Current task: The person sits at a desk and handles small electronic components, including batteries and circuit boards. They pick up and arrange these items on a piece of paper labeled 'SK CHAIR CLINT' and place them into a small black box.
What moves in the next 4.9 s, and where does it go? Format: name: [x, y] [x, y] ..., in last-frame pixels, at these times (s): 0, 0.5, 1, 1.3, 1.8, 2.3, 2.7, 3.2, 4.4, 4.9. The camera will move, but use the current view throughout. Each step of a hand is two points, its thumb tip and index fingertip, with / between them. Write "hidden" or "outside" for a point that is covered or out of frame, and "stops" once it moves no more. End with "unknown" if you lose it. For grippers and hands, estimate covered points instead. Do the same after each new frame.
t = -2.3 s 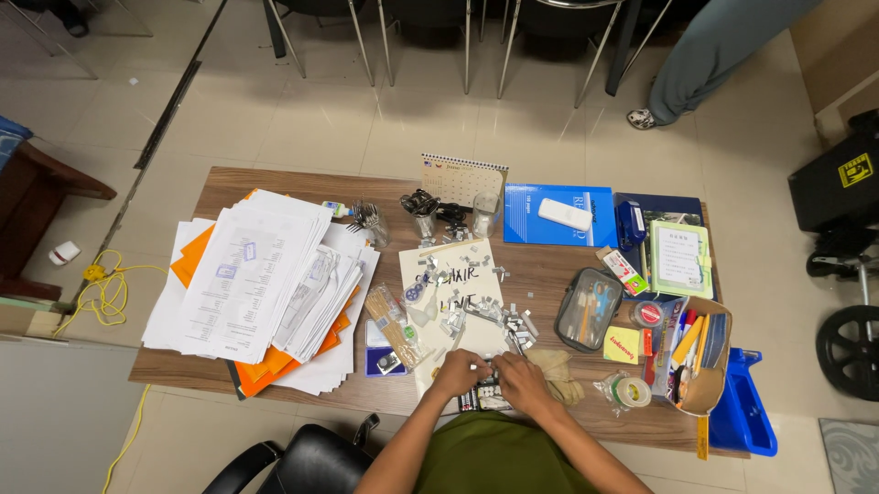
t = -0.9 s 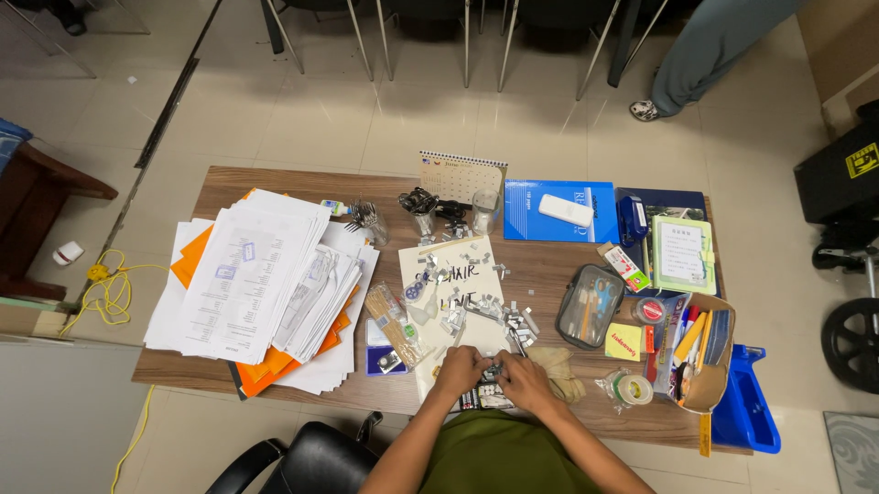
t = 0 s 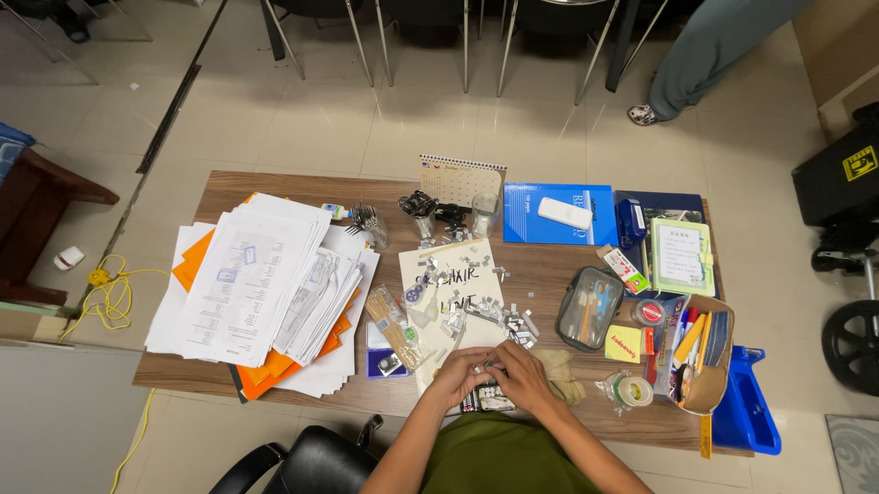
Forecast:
left hand: [483, 354]/[493, 351] [484, 359]/[493, 358] [475, 357]/[480, 355] [475, 358]/[483, 357] [484, 362]/[493, 359] [483, 363]/[486, 358] [470, 360]/[474, 354] [487, 370]/[493, 361] stops

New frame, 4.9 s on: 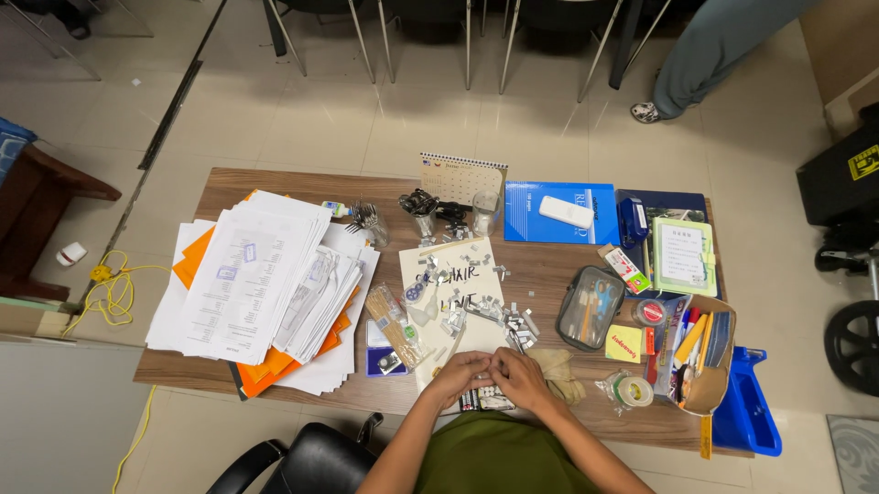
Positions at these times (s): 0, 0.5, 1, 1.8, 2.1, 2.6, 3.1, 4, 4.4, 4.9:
left hand: [487, 359]/[496, 360] [471, 363]/[480, 354] [487, 369]/[495, 356] [487, 367]/[493, 361] [480, 351]/[484, 345] [468, 321]/[476, 313] [476, 322]/[479, 318] [483, 320]/[484, 315] [482, 331]/[484, 321] [466, 345]/[466, 335]
right hand: [493, 370]/[499, 367] [493, 373]/[498, 366] [491, 370]/[488, 360] [524, 340]/[522, 334] [523, 340]/[526, 323] [524, 344]/[518, 333] [491, 330]/[489, 316] [578, 321]/[574, 324] [714, 350]/[720, 355] [665, 351]/[674, 359]

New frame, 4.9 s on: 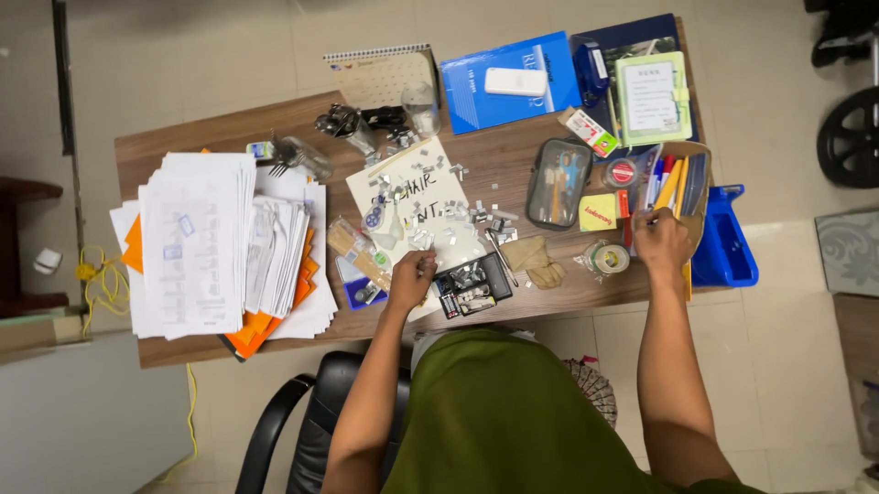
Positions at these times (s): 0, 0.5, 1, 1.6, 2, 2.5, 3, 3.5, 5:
blue correction tape dispenser: [375, 214] [375, 214] [375, 214] [363, 212] [435, 261] [505, 265] [571, 236] [667, 232] hidden
small black box of batteries: [472, 287] [472, 287] [456, 292] [447, 287] [436, 295] [473, 281] [465, 286] stops
left hand: [435, 265]/[433, 255] [407, 277]/[406, 267] [365, 252]/[367, 240] [370, 230]/[358, 204] [434, 277]/[434, 248] [447, 278]/[446, 259] [446, 277]/[444, 263] [583, 274]/[589, 257] [380, 260]/[388, 245]
right hand: [639, 214]/[649, 219] [490, 271]/[503, 263] [477, 277]/[485, 272] [469, 279]/[482, 275] [438, 265]/[452, 260] [500, 267]/[515, 259] [572, 238]/[585, 228] [665, 225]/[680, 217] [539, 265]/[549, 236]

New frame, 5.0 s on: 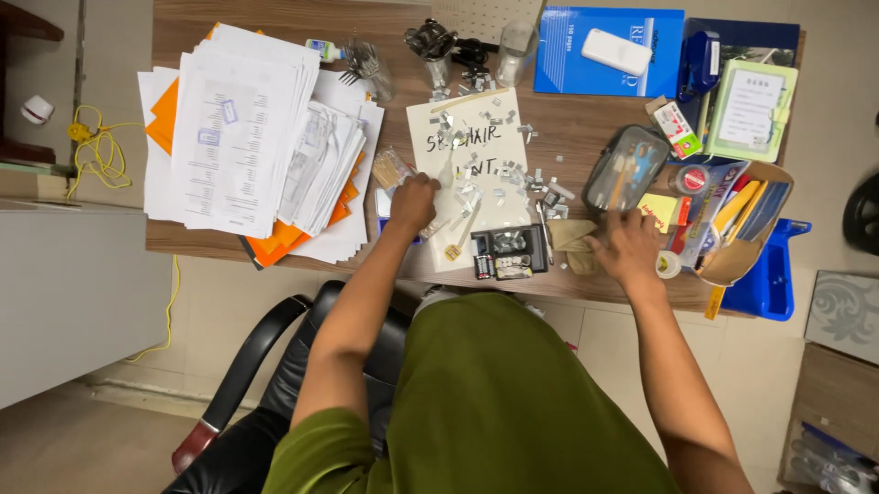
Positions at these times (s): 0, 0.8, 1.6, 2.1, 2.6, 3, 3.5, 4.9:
green and white correction tape dispenser: hidden hidden [399, 178] [466, 191] [523, 191] [534, 199] [508, 203] [564, 226]
green and white correction tape dispenser: hidden hidden [452, 159] [483, 194] [574, 198] [592, 205] stops
left hand: [424, 198]/[436, 184] [417, 202]/[427, 192] [405, 185]/[409, 180] [471, 189]/[475, 180] [534, 192]/[535, 193] [538, 207]/[533, 202] [516, 210]/[516, 204] [554, 230]/[557, 223]
right hand: [589, 244]/[609, 217] [433, 190]/[438, 166] [454, 164]/[462, 154] [486, 198]/[493, 190] [535, 223]/[540, 220] [561, 233]/[572, 218] [545, 232]/[550, 213] [563, 229]/[571, 224]

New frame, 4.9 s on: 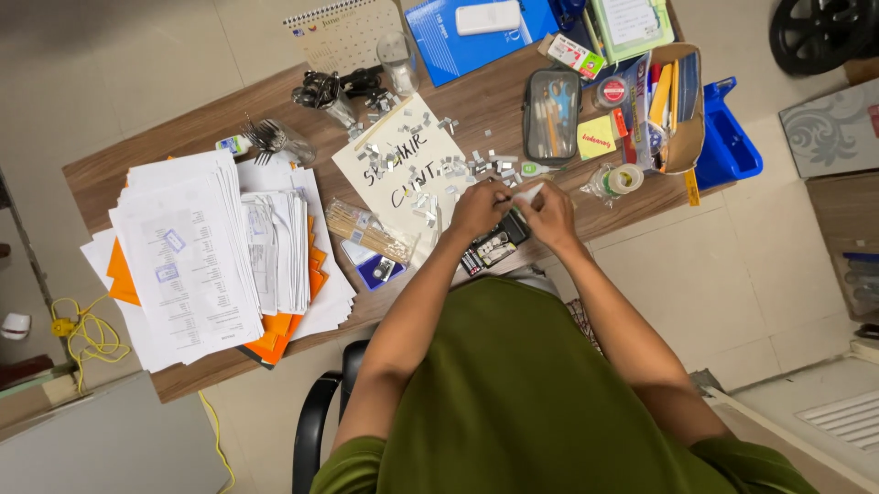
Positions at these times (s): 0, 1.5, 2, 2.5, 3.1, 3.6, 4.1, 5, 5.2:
clear bag of wooden sticks: [369, 232] [369, 232] [369, 232] [369, 232] [369, 232] [371, 229] [369, 229] [404, 188] [469, 173]
left hand: [510, 204]/[511, 196] [509, 207]/[515, 204] [501, 201]/[506, 191] [515, 202]/[513, 201] [503, 209]/[509, 196] [365, 224]/[347, 215] [367, 230]/[317, 216] [405, 206]/[376, 186] [470, 200]/[454, 179]
right hand: [518, 199]/[523, 191] [553, 173]/[561, 168] [572, 179]/[574, 174] [536, 211]/[539, 207] [523, 225]/[528, 208] [510, 215]/[529, 200] [490, 235]/[503, 217] [466, 218]/[476, 198] [469, 209]/[477, 195]

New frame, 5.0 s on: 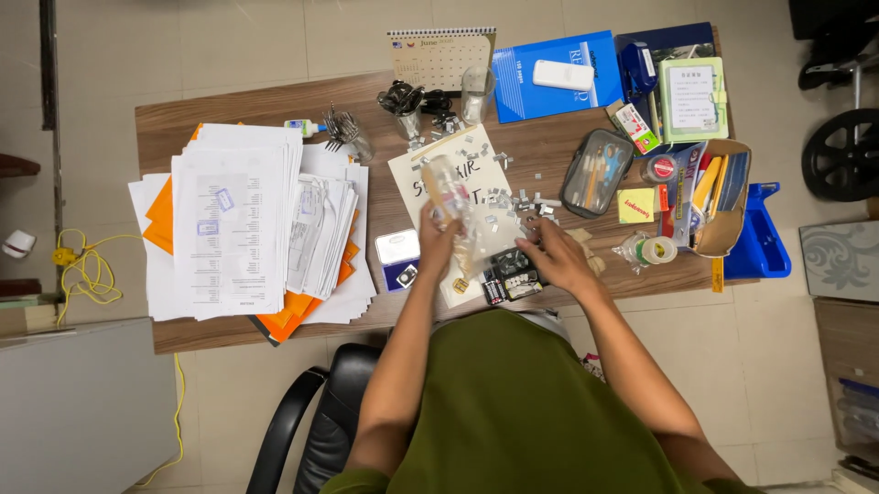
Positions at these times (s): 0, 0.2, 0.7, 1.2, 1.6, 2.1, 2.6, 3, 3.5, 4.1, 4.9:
clear bag of wooden sticks: [450, 209] [524, 206] [608, 223] [679, 220] [683, 198] [689, 198] [698, 216] [671, 201] [685, 197] [684, 185] [689, 181]
left hand: [458, 222]/[432, 198] [524, 228]/[511, 206] [613, 242]/[607, 224] [672, 242]/[673, 231] [675, 225]/[673, 221] [710, 232]/[698, 227] [719, 212]/[694, 177] [668, 206]/[665, 198] [677, 206]/[671, 202] [678, 200]/[673, 194] [688, 197]/[683, 188]
right hand: [521, 243]/[531, 227] [526, 235]/[533, 225] [626, 225]/[615, 232] [691, 227]/[681, 222] [724, 237]/[748, 202] [704, 246]/[713, 209] [709, 252]/[681, 228] [702, 233]/[700, 209] [703, 212]/[693, 193] [698, 206]/[701, 190] [697, 235]/[698, 210]

